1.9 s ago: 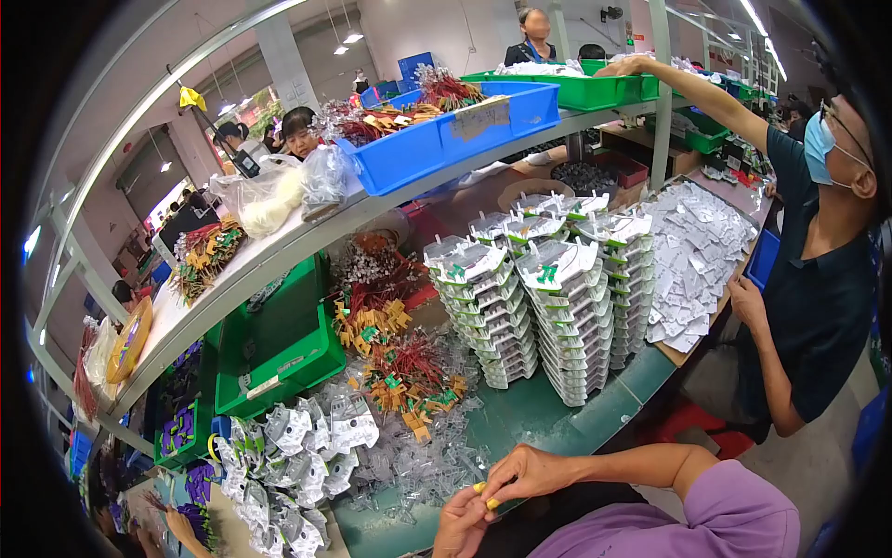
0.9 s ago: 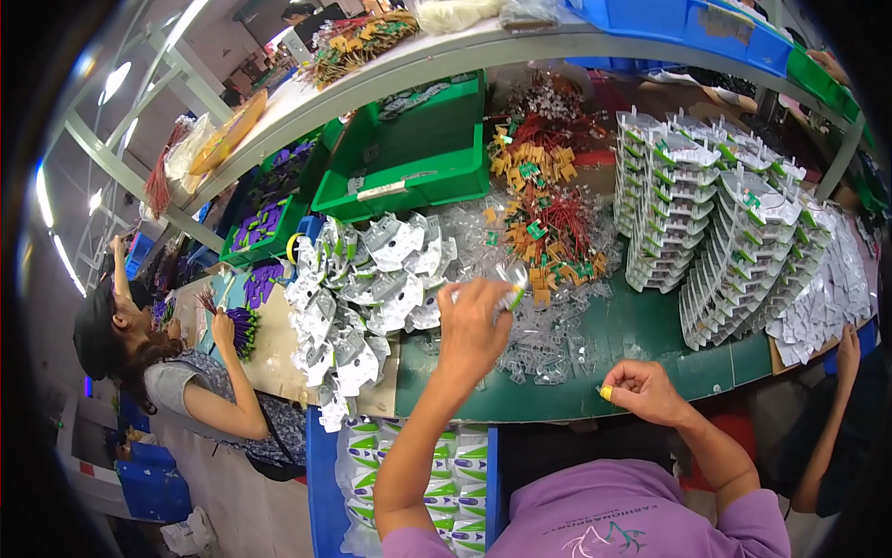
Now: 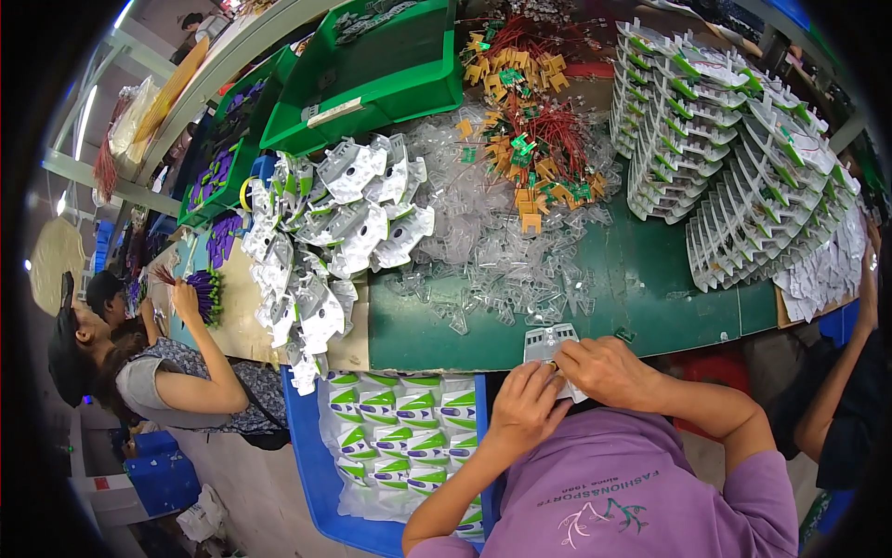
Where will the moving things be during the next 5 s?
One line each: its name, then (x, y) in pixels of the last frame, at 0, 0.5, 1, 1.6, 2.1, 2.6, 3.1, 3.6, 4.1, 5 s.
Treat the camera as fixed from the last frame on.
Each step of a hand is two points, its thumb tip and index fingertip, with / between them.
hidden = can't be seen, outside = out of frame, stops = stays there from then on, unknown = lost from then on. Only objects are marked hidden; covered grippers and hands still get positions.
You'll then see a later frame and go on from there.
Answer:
white and green plastic housing: (552, 354) (555, 368) (559, 371) (565, 372) (569, 371) (571, 371) (574, 369) (645, 285) (655, 257) (651, 261)
small circuit board with wires: hidden hidden hidden hidden hidden hidden (564, 392) (630, 307) (642, 276) (641, 275)
clear plastic insert: hidden hidden (521, 339) (553, 338) (556, 336) (554, 336) (553, 332) (641, 258) (652, 234) hidden
left hand: (560, 397)/(559, 377) (501, 318)/(501, 295) (508, 370)/(514, 347) (548, 373)/(552, 357) (551, 370)/(562, 337) (548, 371)/(567, 335) (546, 366)/(562, 330) (564, 349)/(571, 336) (577, 345)/(584, 332) (566, 330)/(562, 309)
right hand: (575, 373)/(569, 364) (579, 369)/(573, 362) (582, 365)/(576, 360) (577, 358)/(579, 353) (587, 383)/(582, 356) (590, 397)/(578, 388) (610, 383)/(610, 366) (672, 312)/(676, 303) (666, 286)/(671, 269) (531, 171)/(532, 160)

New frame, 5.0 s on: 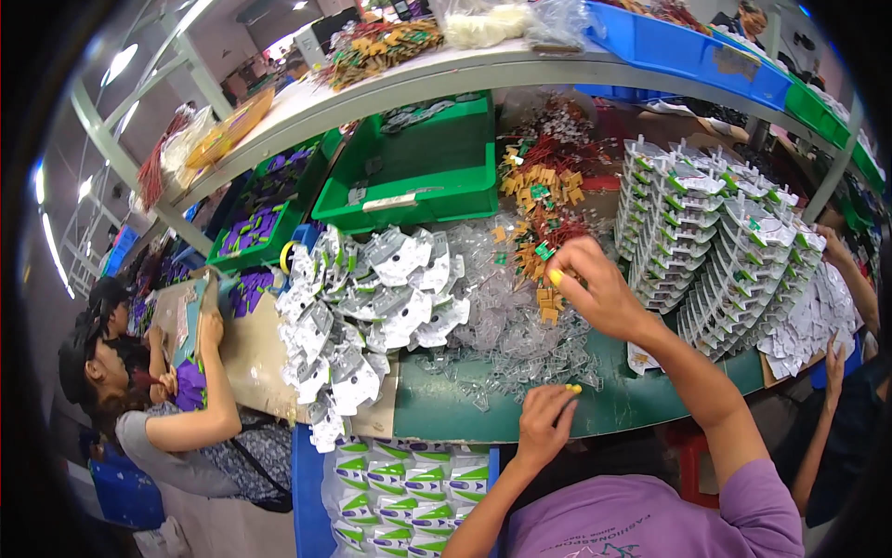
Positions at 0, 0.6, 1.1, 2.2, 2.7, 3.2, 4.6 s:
white and green plastic housing: hidden hidden hidden (334, 322) (548, 423) (538, 435) (552, 435)
small circuit board with wires: hidden (568, 388) (571, 401) hidden hidden (589, 394) (605, 398)
clear plastic insert: hidden hidden hidden hidden hidden (474, 394) (538, 410)
left hand: (574, 407)/(572, 389) (545, 395)/(541, 385) (564, 407)/(560, 396) (346, 351)/(327, 320) (558, 460)/(558, 438) (492, 406)/(480, 400) (534, 438)/(535, 408)
right hand: (557, 273)/(558, 264) (593, 392)/(586, 383) (578, 406)/(577, 397) (575, 405)/(576, 402) (576, 419)/(575, 411) (561, 437)/(556, 431) (568, 452)/(562, 426)

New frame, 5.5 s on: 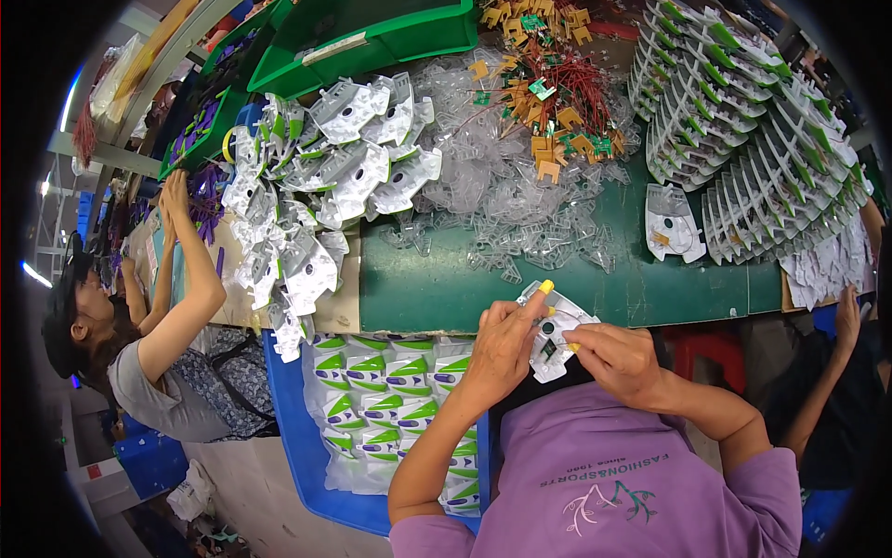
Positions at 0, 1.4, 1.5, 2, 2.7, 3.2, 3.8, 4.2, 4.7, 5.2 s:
white and green plastic housing: (556, 332) (661, 288) (670, 297) (666, 235) (679, 223) stops
white and green plastic housing: hidden (248, 139) (272, 123) (275, 112) (522, 306) (527, 302) (536, 312) stops
small circuit board with wires: (548, 349) (659, 300) (659, 309) (654, 246) (660, 237) (666, 230) stops
small circuit board with wires: hidden hidden hidden hidden hidden hidden hidden (541, 234) (547, 242) (516, 257)
left hand: (533, 331)/(541, 286) (270, 133)/(242, 151) (257, 138)/(237, 149) (267, 153)/(251, 133) (527, 346)/(536, 325) (537, 341)/(551, 317) (524, 300)/(511, 268) (512, 237)/(510, 214) (539, 254)/(533, 230) (503, 266)/(493, 224)
right hand: (580, 351)/(569, 337) (697, 315)/(700, 308) (697, 318)/(700, 312) (695, 273)/(699, 265) (540, 147)/(530, 128) (561, 45)/(555, 52) (567, 165)/(557, 157) (575, 234)/(563, 225) (562, 253)/(554, 243) (537, 257)/(534, 244)

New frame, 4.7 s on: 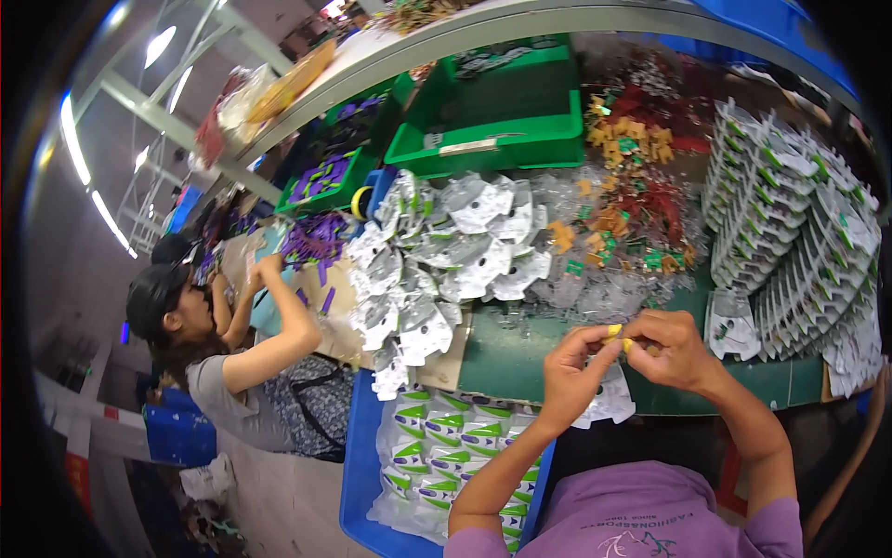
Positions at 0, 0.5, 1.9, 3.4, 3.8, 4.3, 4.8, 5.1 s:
white and green plastic housing: (608, 398) (608, 398) (604, 406) (611, 410) (618, 410) (625, 403) (731, 325) (738, 321)
small circuit board with wires: (622, 339) (597, 347) (668, 377) hidden (607, 418) (621, 413) (721, 332) (728, 327)
clear plastic insert: hidden hidden (570, 365) (604, 378) (603, 376) (616, 375) hidden hidden
left hand: (614, 348)/(612, 328) (586, 355)/(582, 320) (559, 396)/(572, 373) (589, 414)/(615, 378) (592, 411)/(611, 375) (587, 409)/(604, 392) (624, 423)/(636, 411) (622, 419)/(634, 407)
right hand: (632, 348)/(627, 340) (613, 350)/(612, 339) (624, 408)/(621, 403) (629, 428)/(626, 409) (626, 441)/(617, 427) (656, 417)/(661, 404) (750, 353)/(759, 346) (687, 341)/(694, 326)

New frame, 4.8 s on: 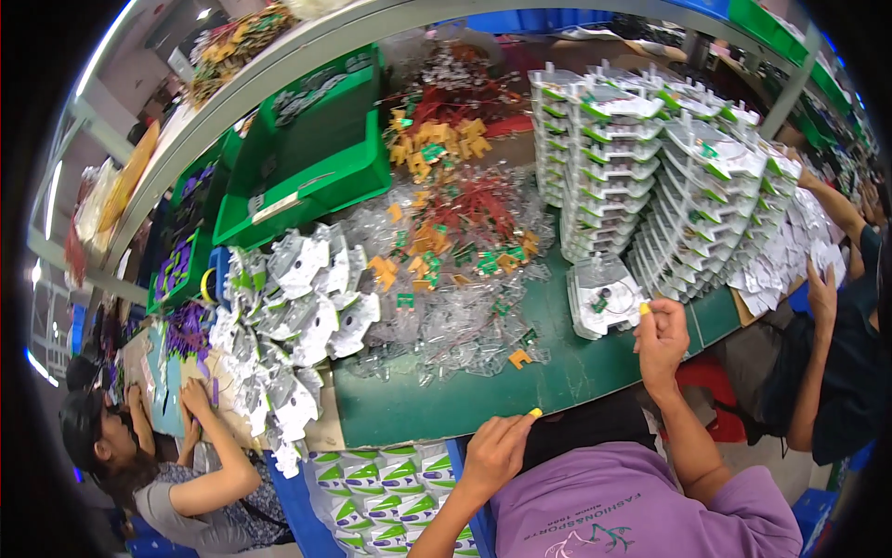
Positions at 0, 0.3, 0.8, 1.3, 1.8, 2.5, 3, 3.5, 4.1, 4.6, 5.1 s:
white and green plastic housing: hidden hidden hidden hidden hidden (243, 293) (231, 311) (457, 415) (458, 425) (483, 422) (481, 435)
small circuit board with wires: hidden hidden (510, 363) (528, 391) (487, 384) hidden hidden hidden hidden hidden hidden
clear plastic insert: hidden hidden hidden hidden hidden hidden hidden hidden hidden (446, 411) (425, 406)
left hand: (523, 429)/(529, 415) (520, 426)/(527, 411) (486, 413)/(474, 387) (477, 398)/(475, 385) (482, 392)/(475, 382) (295, 313)/(277, 299) (248, 312)/(239, 303) (490, 447)/(485, 433) (437, 379)/(422, 363) (435, 433)/(434, 415) (445, 425)/(433, 413)
right hand: (640, 315)/(648, 305) (557, 334)/(557, 317) (528, 371)/(524, 367) (538, 399)/(527, 392) (495, 391)/(497, 386) (491, 370)/(488, 368) (514, 380)/(514, 376) (499, 404)/(494, 396) (494, 419)/(489, 414) (520, 419)/(507, 410) (522, 426)/(503, 417)

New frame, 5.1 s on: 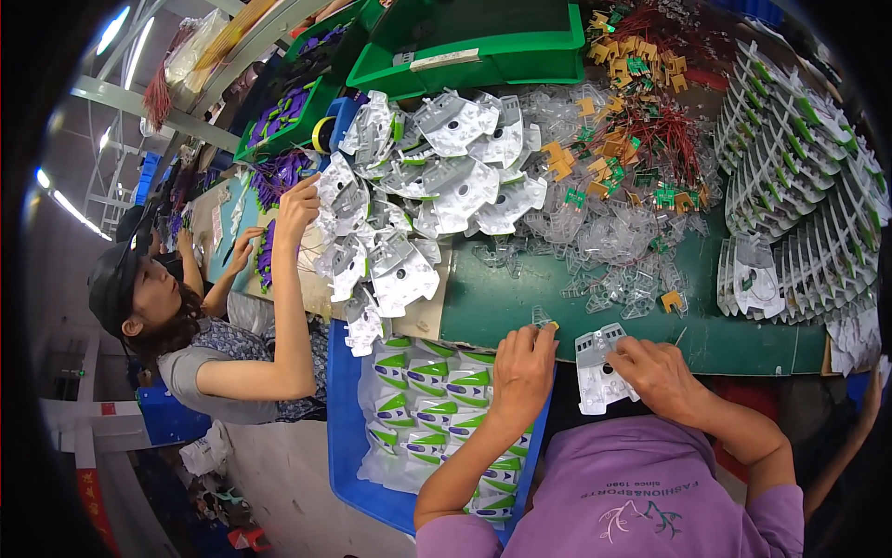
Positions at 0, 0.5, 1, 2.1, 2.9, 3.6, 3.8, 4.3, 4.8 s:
white and green plastic housing: (604, 368) (608, 368) (614, 369) (616, 370) (758, 282) (770, 276) stops
white and green plastic housing: hidden hidden hidden hidden hidden (349, 150) (314, 153) (587, 340) (568, 313)
clear plastic insert: (542, 318) (600, 336) (603, 335) (602, 332) hidden hidden hidden hidden hidden
left hand: (554, 345)/(549, 328) (575, 374)/(589, 354) (595, 373)/(600, 353) (590, 365)/(612, 327) (576, 346)/(581, 336) (360, 155)/(336, 151) (328, 162)/(313, 145) (566, 398)/(590, 389) (562, 355)/(568, 338)
right hand: (628, 373)/(616, 357) (626, 367)/(617, 357) (625, 362)/(628, 350) (648, 391)/(644, 378) (783, 310)/(791, 300) (683, 320)/(684, 296) (672, 301)/(675, 283) (664, 242)/(666, 235) (653, 299)/(654, 290)

